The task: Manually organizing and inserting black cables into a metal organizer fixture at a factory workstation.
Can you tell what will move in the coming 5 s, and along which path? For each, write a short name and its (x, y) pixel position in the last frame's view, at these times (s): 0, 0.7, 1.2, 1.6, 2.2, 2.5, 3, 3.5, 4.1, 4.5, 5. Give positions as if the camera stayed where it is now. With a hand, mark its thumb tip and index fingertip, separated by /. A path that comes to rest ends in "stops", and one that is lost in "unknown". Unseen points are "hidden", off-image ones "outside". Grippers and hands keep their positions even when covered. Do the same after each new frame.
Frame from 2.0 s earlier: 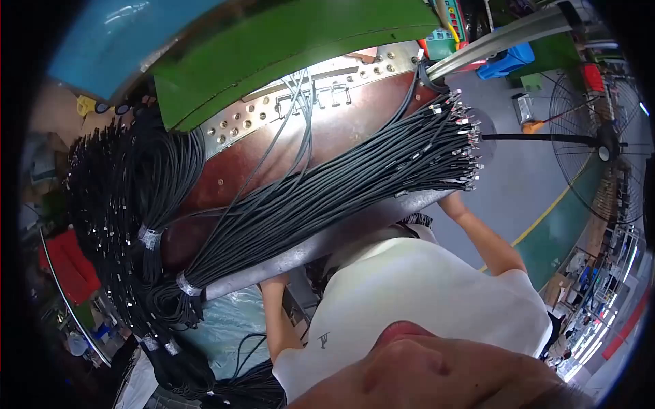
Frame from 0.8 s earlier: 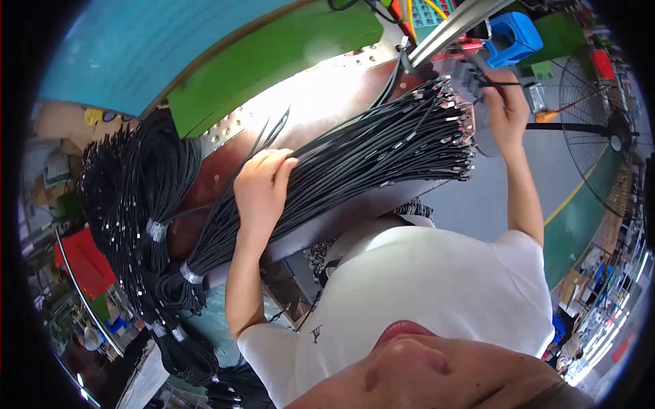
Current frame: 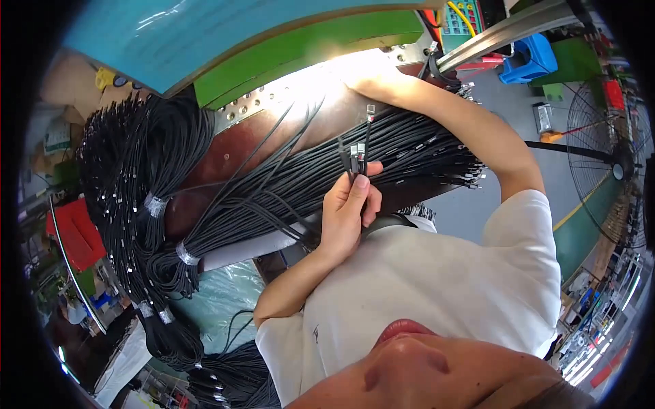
small bunch of black cables: (356, 169) (305, 185) (320, 171) (327, 163) (330, 164) (335, 163) (350, 166) (357, 155) (357, 153) (363, 144) (374, 146)
left hand: (361, 173)/(379, 170) (305, 185)/(328, 172) (315, 170)/(334, 168) (321, 162)/(344, 160) (317, 162)/(345, 159) (330, 161)/(352, 163) (273, 180)/(282, 149) (317, 140)/(342, 128) (325, 144)/(343, 154) (362, 141)/(381, 157) (328, 157)/(339, 165)
right hand: (340, 82)/(338, 71) (349, 128)/(347, 121) (343, 136)/(340, 128) (353, 136)/(338, 125) (371, 137)/(354, 127) (366, 139)/(352, 131) (403, 113)/(388, 102) (385, 112)/(373, 106) (379, 118)/(372, 117) (382, 129)/(368, 122) (391, 105)/(390, 98)

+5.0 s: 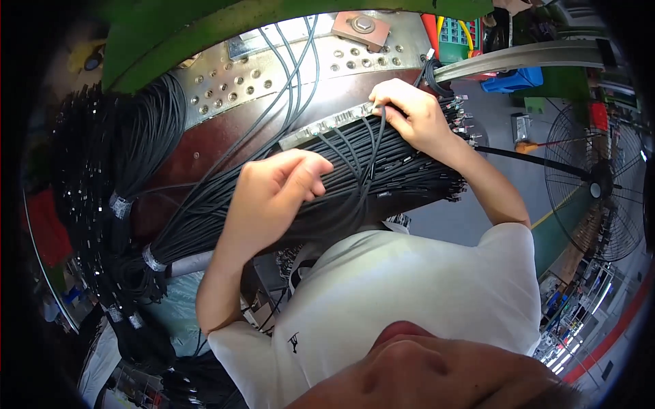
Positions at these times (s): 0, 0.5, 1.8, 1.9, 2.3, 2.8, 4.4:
small bunch of black cables: (289, 100) (295, 84) (157, 141) (157, 141) (157, 141) hidden hidden
small bunch of black cables: (360, 151) (358, 153) (358, 153) (366, 157) (294, 111) stops
left hand: (314, 164)/(325, 172) (307, 54)/(313, 61) (85, 149)/(101, 148) (146, 129)/(181, 136) (280, 53)/(302, 66) (249, 32)/(251, 20) (262, 256)/(255, 245)
right hand: (384, 109)/(384, 102) (366, 56)/(359, 45) (330, 87)/(312, 61) (355, 121)/(340, 101) (300, 42)/(292, 26) (311, 40)/(305, 24) (433, 194)/(431, 180)

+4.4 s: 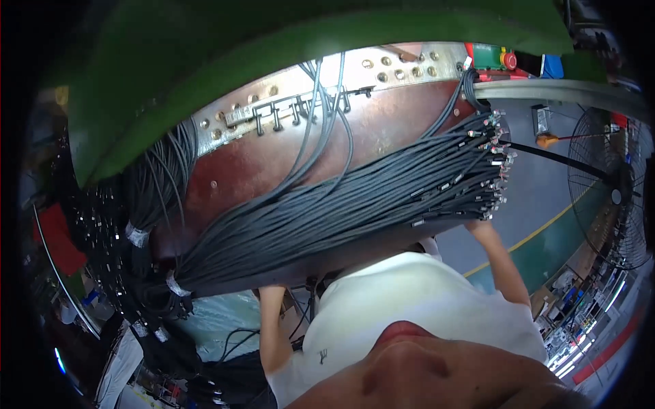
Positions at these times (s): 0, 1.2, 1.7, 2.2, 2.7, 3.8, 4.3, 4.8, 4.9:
slotted metal fixture bar: (292, 104) (292, 104) (297, 103) (330, 124) (336, 134) (336, 134) (357, 156) (356, 174) (356, 174)
small bunch of black cables: (325, 128) (325, 128) (222, 171) (212, 179) (192, 196) stops
small bunch of black cables: hidden hidden hidden hidden (451, 139) (387, 197) (340, 207) (346, 202) (345, 205)
left hand: (288, 269)/(280, 257) (371, 267)/(374, 245) (219, 128)/(212, 110) (280, 151)/(263, 133) (281, 216)/(280, 205) (391, 222)/(406, 217) (350, 213)/(382, 212) (343, 204)/(365, 205) (335, 204)/(361, 205)
right hand: (459, 202)/(458, 188) (447, 127)/(439, 103) (347, 97)/(344, 77) (403, 88)/(409, 79) (458, 131)/(460, 102) (436, 125)/(406, 113) (375, 158)/(363, 138) (383, 180)/(365, 170) (384, 187)/(368, 180)

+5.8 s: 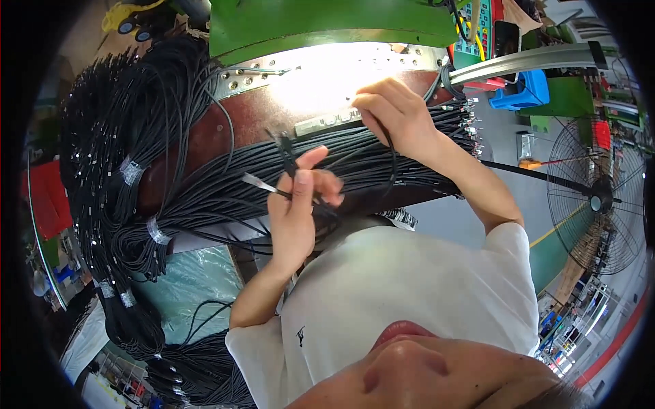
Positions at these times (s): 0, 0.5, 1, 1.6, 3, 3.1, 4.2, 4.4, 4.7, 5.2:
small bunch of black cables: (292, 172) (310, 157) (310, 157) (325, 153) (346, 154) (347, 154) (373, 149) (380, 145) (379, 150) (379, 150)
left hand: (303, 169)/(322, 152) (309, 156)/(331, 162) (316, 158)/(330, 158) (337, 154)/(335, 149) unknown
right hand: (367, 120)/(361, 106) (350, 143)/(344, 135) (354, 127)/(331, 110) (337, 132)/(328, 135) (360, 140)/(348, 127) (361, 139)/(349, 126) (382, 122)/(376, 115) (384, 116)/(378, 109) (515, 77)/(518, 67) (456, 35)/(472, 26)

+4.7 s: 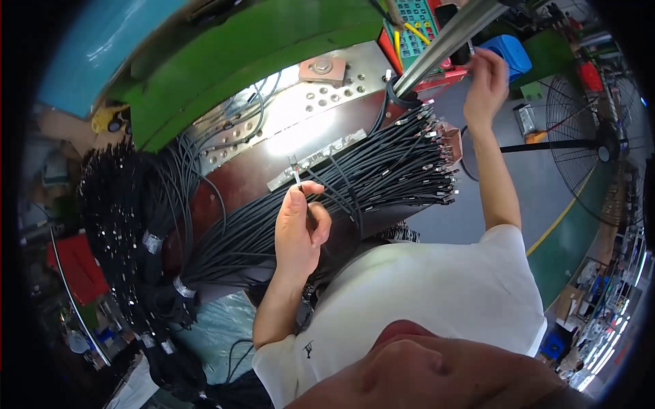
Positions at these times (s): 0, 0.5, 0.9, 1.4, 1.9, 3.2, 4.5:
yellow-handled cutters: (406, 37) (404, 32) (490, 96) (356, 205) (335, 191) (413, 38) (417, 44)
left hand: (297, 192)/(319, 190) (306, 190)/(321, 185) (305, 193)/(318, 174) (301, 203)/(297, 175) (304, 207)/(294, 185) (308, 190)/(316, 161) (181, 277)/(178, 272)
right hand: (461, 62)/(461, 49) (403, 40)/(415, 25) (519, 99)/(512, 86) (366, 214)/(338, 191) (359, 188)/(320, 170) (411, 34)/(420, 20) (189, 282)/(185, 272)

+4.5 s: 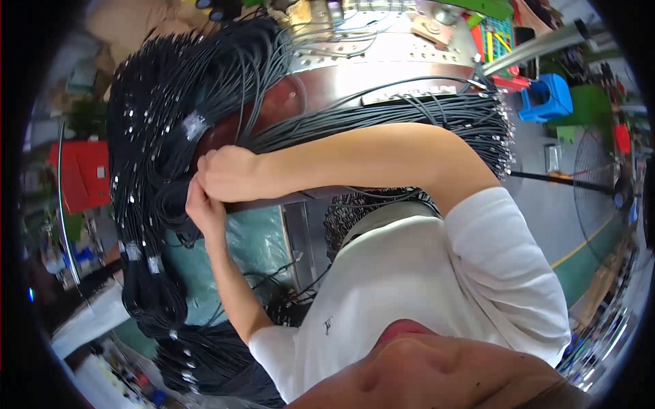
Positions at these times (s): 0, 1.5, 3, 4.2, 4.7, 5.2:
left hand: (208, 181)/(207, 174) (277, 137)/(279, 121) (461, 152)/(452, 168) (258, 182)/(245, 174) (215, 186)/(208, 177) (225, 178)/(220, 176)
right hand: (220, 185)/(218, 173) (512, 114)/(518, 107) (511, 114)/(493, 126) (416, 125)/(422, 86) (223, 198)/(226, 191) (366, 132)/(372, 122)

